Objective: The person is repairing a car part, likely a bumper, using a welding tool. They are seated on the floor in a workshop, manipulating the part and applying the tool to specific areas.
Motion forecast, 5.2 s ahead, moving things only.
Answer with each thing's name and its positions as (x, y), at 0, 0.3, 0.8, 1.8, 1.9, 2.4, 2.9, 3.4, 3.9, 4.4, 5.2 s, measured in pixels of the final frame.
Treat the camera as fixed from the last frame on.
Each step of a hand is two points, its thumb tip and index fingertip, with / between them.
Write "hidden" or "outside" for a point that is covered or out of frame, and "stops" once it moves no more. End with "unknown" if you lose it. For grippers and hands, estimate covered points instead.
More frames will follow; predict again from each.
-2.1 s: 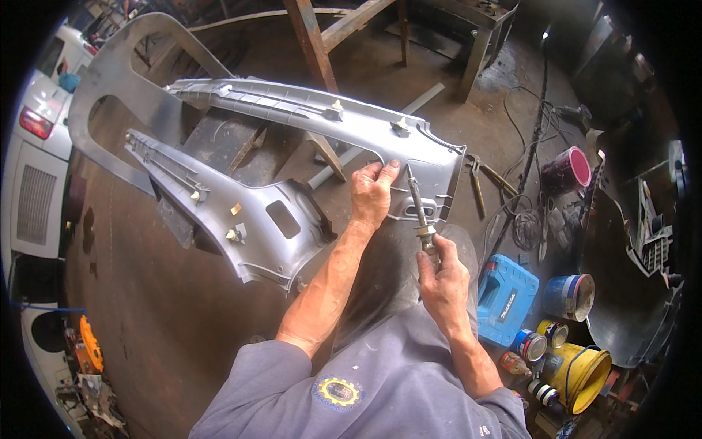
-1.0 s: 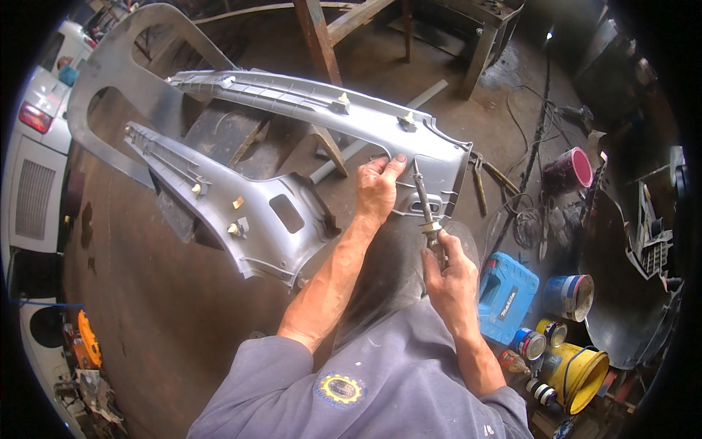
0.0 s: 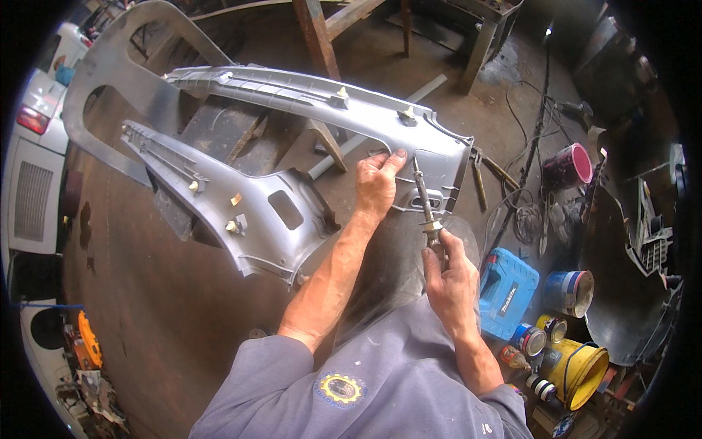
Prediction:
soldering iron: (430, 221) (429, 220) (430, 218) (431, 220) (430, 221) (428, 225) (430, 223) (429, 224) (430, 218) (430, 218) (475, 176)
left hand: (401, 152)/(404, 170) (400, 152)/(403, 169) (400, 152)/(402, 170) (400, 153)/(403, 170) (400, 150)/(403, 169) (400, 150)/(402, 172) (400, 151)/(403, 170) (400, 151)/(401, 171) (399, 151)/(401, 170) (401, 151)/(403, 170) (389, 154)/(391, 161)
right hand: (429, 252)/(442, 232) (427, 252)/(441, 231) (430, 250)/(441, 231) (429, 251)/(442, 231) (429, 253)/(440, 233) (428, 258)/(439, 239) (429, 255)/(441, 236) (430, 256)/(440, 236) (430, 251)/(441, 232) (429, 251)/(442, 230) (468, 194)/(477, 189)

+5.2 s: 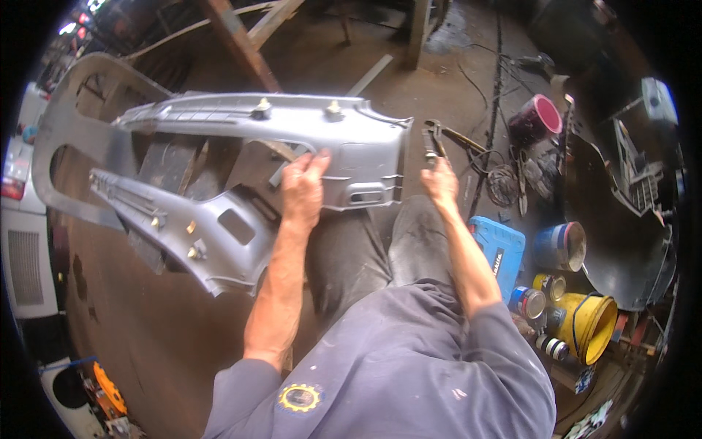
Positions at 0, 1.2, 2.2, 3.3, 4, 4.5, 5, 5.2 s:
long silver plastic pillar trim: (280, 122) (281, 142) (291, 142) (291, 142) (269, 135) (279, 130) stops
soldering iron: (430, 150) (423, 162) (424, 169) stops
short scraper knife: hidden hidden hidden (442, 230) (469, 192) (374, 187) (389, 155) (373, 195)
left hand: (323, 151)/(330, 157) (300, 172)/(294, 169) (303, 290)/(304, 288) (309, 253)/(286, 236) (333, 184)/(317, 172) (363, 191)/(352, 159) stops
right hand: (428, 170)/(437, 162) (429, 180)/(429, 172) (453, 266)/(457, 265) (436, 256)/(436, 252) (467, 203)/(471, 195) (387, 202)/(384, 180) (392, 167)/(396, 146) (384, 210)/(386, 189)

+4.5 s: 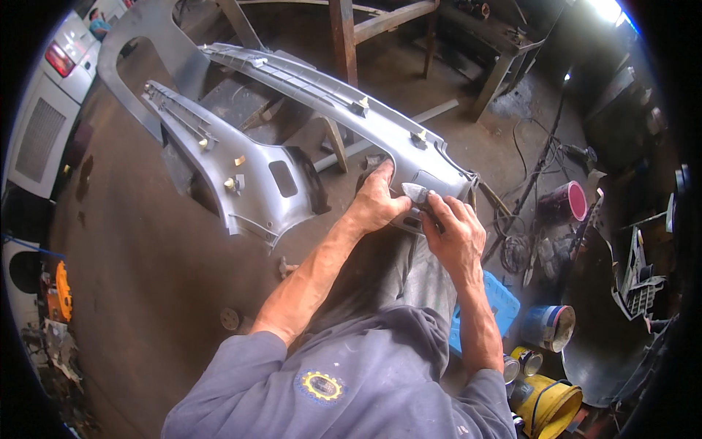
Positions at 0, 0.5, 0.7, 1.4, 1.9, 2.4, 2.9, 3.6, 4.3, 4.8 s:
long silver plastic pillar trim: (353, 119) (352, 120) (349, 118) (349, 118) (363, 125) (351, 127) (354, 107) stops
short scraper knife: (420, 198) (440, 176) (416, 204) (488, 322) (485, 328) stops
long thin dark blade strip: hidden hidden hidden hidden hidden hidden (470, 206) (396, 234) stops
left hand: (408, 198)/(408, 167) (411, 199)/(406, 171) (410, 199)/(407, 172) (396, 186)/(397, 170) (389, 168)/(387, 169) (370, 165)/(369, 159) (397, 140)/(402, 149) (409, 139)/(405, 161) stops
right hand: (425, 215)/(432, 193) (440, 187)/(450, 171) (420, 221)/(429, 203) (481, 327)/(491, 327) (479, 235)/(483, 233) (474, 251)/(477, 254) (463, 210)/(478, 185) (406, 181)/(418, 159) (411, 183)/(418, 162) (409, 190)/(416, 168)

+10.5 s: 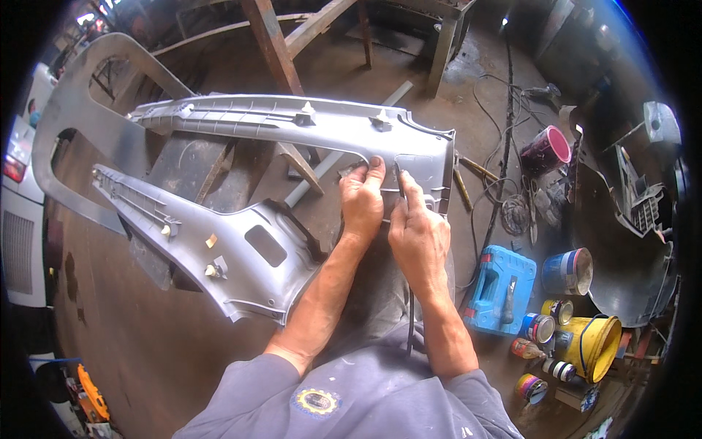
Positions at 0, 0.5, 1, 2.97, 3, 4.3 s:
long thin dark blade strip: (409, 269) (411, 266) (415, 271) (424, 269) (428, 271) (445, 271)
right hand: (401, 203)/(403, 176) (403, 195)/(403, 172) (405, 198)/(403, 175) (406, 196)/(405, 173) (407, 197)/(406, 174) (407, 188)/(401, 168)

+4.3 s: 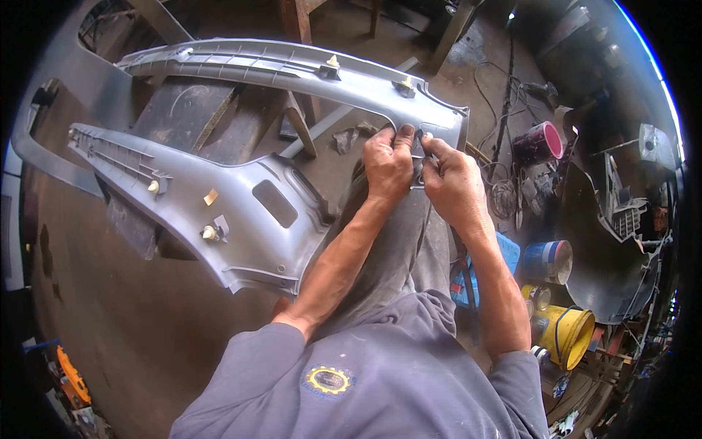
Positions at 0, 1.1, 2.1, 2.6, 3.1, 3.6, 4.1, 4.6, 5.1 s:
long thin dark blade strip: (457, 244) (429, 240) (433, 240) (430, 242) (502, 233) (523, 200) (530, 155) (486, 289) (458, 249)
left hand: (409, 124)/(407, 141) (411, 126)/(402, 145) (410, 124)/(404, 140) (405, 126)/(401, 141) (403, 123)/(401, 138) (406, 124)/(403, 144) (405, 123)/(400, 144) (397, 131)/(396, 131) (375, 116)/(371, 134)
right hand: (427, 158)/(422, 137) (423, 166)/(424, 143) (425, 160)/(424, 140) (421, 163)/(420, 140) (435, 149)/(426, 139) (437, 146)/(427, 137) (437, 141)/(429, 134) (489, 263)/(487, 254) (454, 242)/(453, 222)

